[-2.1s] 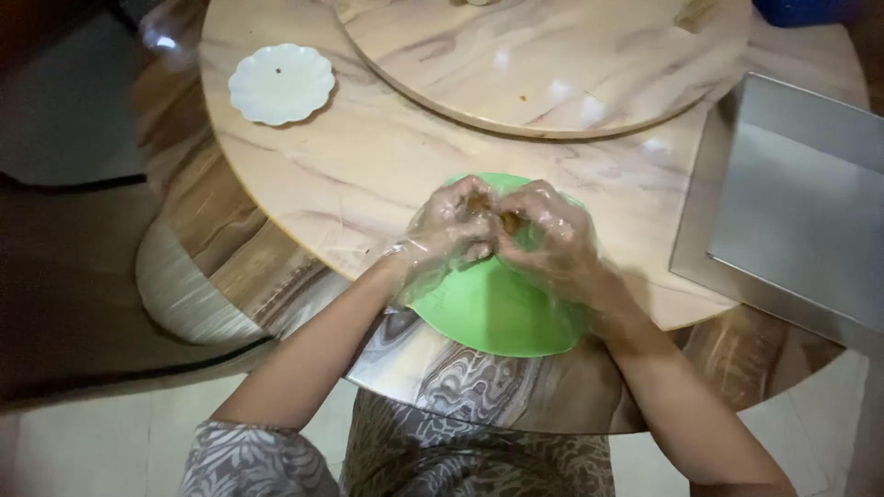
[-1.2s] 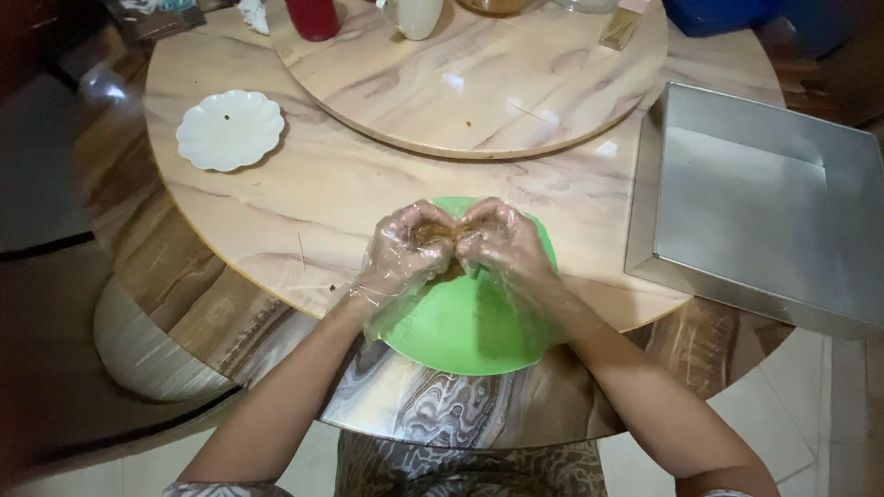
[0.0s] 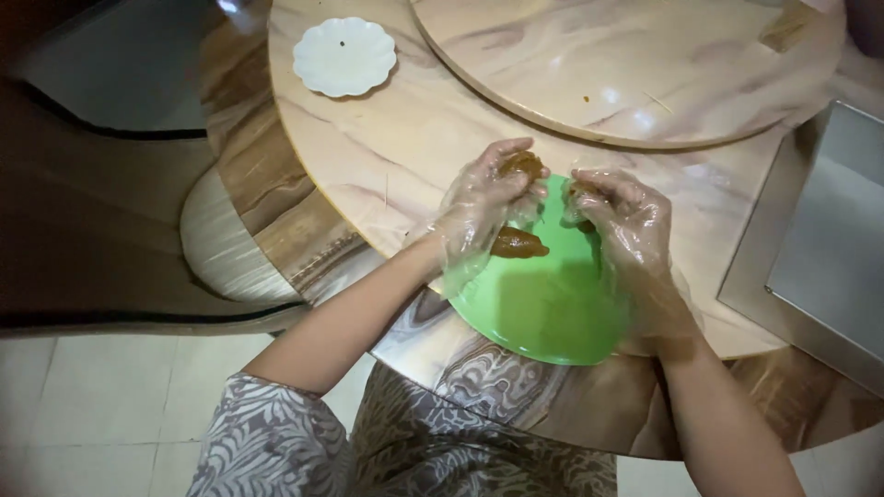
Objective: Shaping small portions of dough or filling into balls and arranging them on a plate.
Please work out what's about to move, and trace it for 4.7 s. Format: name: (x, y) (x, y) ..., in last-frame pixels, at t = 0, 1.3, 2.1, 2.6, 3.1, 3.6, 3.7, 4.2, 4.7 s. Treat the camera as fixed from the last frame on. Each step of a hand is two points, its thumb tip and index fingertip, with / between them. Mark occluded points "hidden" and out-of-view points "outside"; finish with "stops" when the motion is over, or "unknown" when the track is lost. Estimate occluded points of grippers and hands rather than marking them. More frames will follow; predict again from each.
brown dough lump: (521, 167) (535, 176) (545, 208) (541, 219) (544, 208) (547, 215) (535, 186) (532, 153) (564, 200)
small brown dough ball: (576, 191) (590, 223) stops
small brown dough ball: hidden hidden hidden hidden hidden hidden (614, 219) (611, 257) hidden
left hand: (528, 175)/(532, 143) (532, 175)/(535, 156) (556, 240)/(550, 191) (548, 249)/(562, 218) (543, 232)/(558, 208) (550, 238)/(564, 218) (533, 198)/(543, 183) (527, 175)/(534, 138) (565, 214)/(568, 193)
right hand: (567, 202)/(572, 177) (582, 191)/(572, 185) (549, 226)/(558, 198) (553, 245)/(562, 217) (550, 236)/(562, 207) (561, 250)/(559, 229) (618, 225)/(607, 203) (605, 258)/(603, 252) (575, 228)/(588, 176)

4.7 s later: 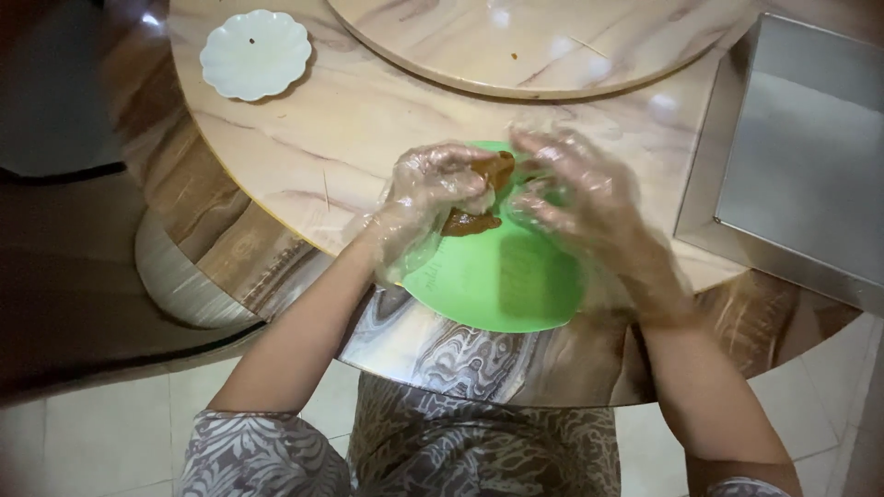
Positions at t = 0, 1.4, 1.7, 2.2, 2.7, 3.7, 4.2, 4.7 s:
brown dough lump: (493, 170) (465, 172) (463, 182) (448, 185) (454, 179) (490, 192) (489, 194) (460, 161)
left hand: (495, 185)/(498, 161) (467, 175)/(473, 160) (462, 188)/(471, 178) (444, 172)/(454, 160) (456, 192)/(462, 174) (513, 218)/(499, 182) (500, 218)/(496, 188) (465, 162)/(470, 164)
right hand: (518, 195)/(517, 139) (533, 225)/(525, 212) (526, 232)/(528, 224) (543, 199)/(545, 189) (504, 196)/(497, 172) (496, 202)/(498, 184) (505, 201)/(501, 182) (527, 184)/(526, 184)

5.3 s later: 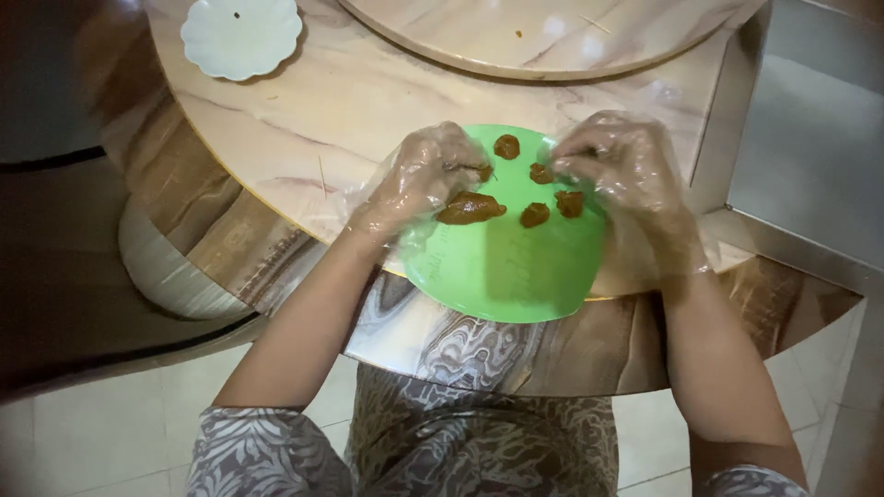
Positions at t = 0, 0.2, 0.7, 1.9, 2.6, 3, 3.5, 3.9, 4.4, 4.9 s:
large oblong brown dough piece: (468, 208) (468, 208) (468, 208) (470, 207) (485, 197) (491, 183) (476, 188) (478, 197) (488, 190) (479, 198)
left hand: (479, 170)/(488, 159) (485, 174)/(490, 161) (446, 220)/(453, 199) (477, 234)/(482, 205) (513, 223)/(517, 198) (508, 198)/(502, 199) (488, 199)/(496, 190) (507, 216)/(510, 197) (496, 219)/(505, 179) (505, 226)/(498, 185)
right hand: (552, 170)/(549, 163) (547, 175)/(540, 164) (523, 206)/(521, 204) (485, 222)/(477, 206) (504, 204)/(497, 175) (532, 192)/(506, 166) (513, 202)/(513, 194) (497, 208)/(496, 191) (502, 212)/(504, 167) (499, 200)/(494, 193)

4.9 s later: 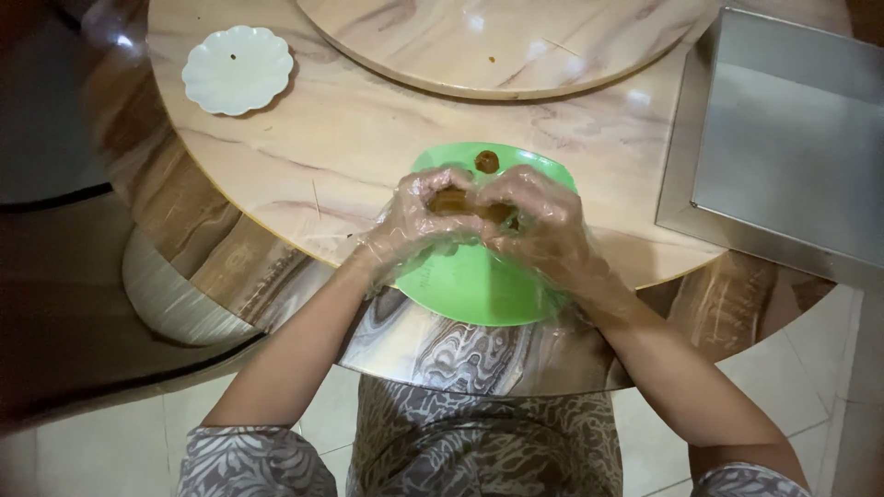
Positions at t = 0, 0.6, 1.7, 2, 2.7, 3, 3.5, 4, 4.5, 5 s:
large oblong brown dough piece: (463, 204) (464, 206) (438, 152) (452, 168) (467, 203) (467, 208) (458, 201) (456, 206) (452, 212) (431, 156)
small brown dough ball: hidden hidden (543, 243) (528, 265) stops
left hand: (487, 228)/(479, 191) (474, 218)/(475, 210) (441, 181)/(451, 140) (448, 184)/(461, 148) (473, 219)/(490, 181) (481, 228)/(484, 196) (467, 218)/(478, 200) (475, 234)/(485, 202) (477, 243)/(484, 222) (432, 176)/(439, 147)
right hand: (480, 205)/(474, 197) (475, 208)/(470, 198) (554, 244)/(528, 237) (526, 266)/(503, 255) (495, 234)/(492, 184) (480, 226)/(479, 194) (489, 239)/(483, 203) (479, 220)/(483, 216) (469, 234)/(470, 225) (494, 229)/(483, 214)

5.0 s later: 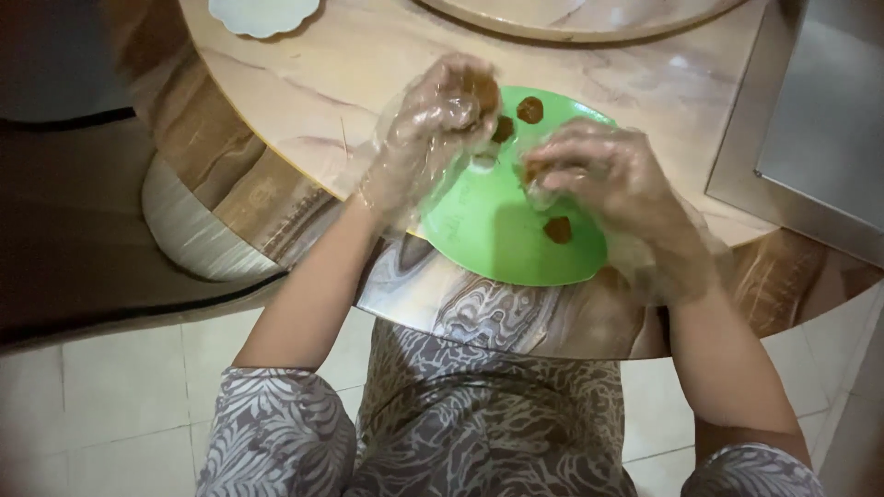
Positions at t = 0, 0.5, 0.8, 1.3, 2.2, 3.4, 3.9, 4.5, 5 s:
large oblong brown dough piece: (478, 94) (499, 124) (501, 120) (488, 101) (509, 145) (508, 152) (483, 114) (499, 96) (515, 107)
small brown dough ball: (533, 173) (512, 213) stops
left hand: (477, 117)/(488, 84) (498, 135)/(505, 115) (499, 133)/(509, 99) (494, 112)/(492, 90) (520, 165)/(517, 126) (522, 161)/(517, 136) (489, 135)/(502, 112) (513, 128)/(503, 79) (514, 126)/(505, 74)
right hand: (537, 182)/(527, 165) (518, 197)/(528, 224) (534, 184)/(525, 192) (643, 98)/(640, 92) (526, 171)/(528, 128) (518, 166)/(523, 145) (569, 128)/(564, 92) (527, 119)/(534, 91) (522, 118)/(529, 81)

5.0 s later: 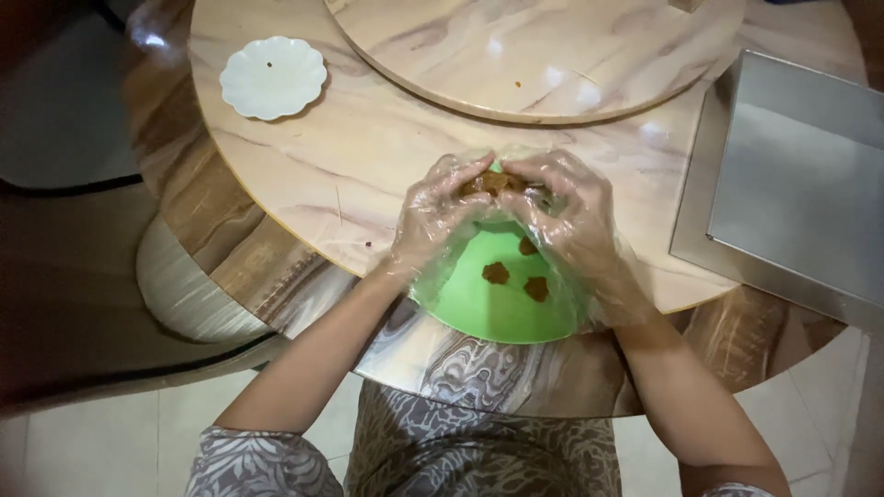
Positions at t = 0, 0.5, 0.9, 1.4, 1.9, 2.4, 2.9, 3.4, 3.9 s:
large oblong brown dough piece: (493, 184) (492, 200) (487, 215) (443, 164) (455, 169) (493, 205) (509, 198) (508, 213) (506, 217)
small brown dough ball: hidden hidden hidden (496, 218) (482, 249) (493, 246) (493, 246) (493, 246) hidden
left hand: (493, 199)/(483, 155) (493, 210)/(494, 170) (502, 223)/(504, 190) (460, 177)/(454, 154) (449, 170)/(459, 172) (505, 208)/(528, 184) (490, 219)/(492, 172) (500, 229)/(497, 194) (496, 230)/(497, 201)
right hand: (499, 194)/(503, 164) (504, 210)/(503, 178) (501, 210)/(502, 198) (502, 218)/(480, 202) (486, 230)/(479, 229) (503, 217)/(497, 183) (514, 218)/(515, 171) (500, 218)/(501, 199) (503, 231)/(499, 206)

